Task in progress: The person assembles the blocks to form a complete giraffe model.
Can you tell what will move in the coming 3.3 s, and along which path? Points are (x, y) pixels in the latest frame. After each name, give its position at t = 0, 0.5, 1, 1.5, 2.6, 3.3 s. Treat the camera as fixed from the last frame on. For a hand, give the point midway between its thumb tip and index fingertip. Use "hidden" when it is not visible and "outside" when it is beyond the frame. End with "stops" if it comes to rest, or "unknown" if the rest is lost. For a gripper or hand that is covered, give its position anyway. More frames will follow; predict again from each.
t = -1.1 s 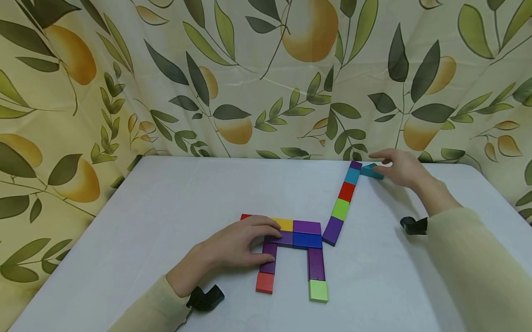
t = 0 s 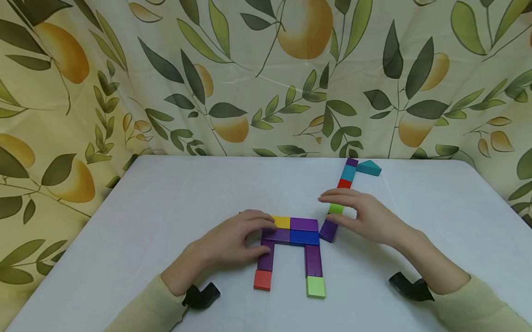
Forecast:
long red rectangular block: (243, 217) (243, 217) (244, 225) (244, 225) (247, 227) (249, 228)
left hand: (282, 240) (274, 231) (262, 223) (252, 224) (256, 232) (257, 233)
right hand: (332, 210) (315, 241) (318, 247) unknown

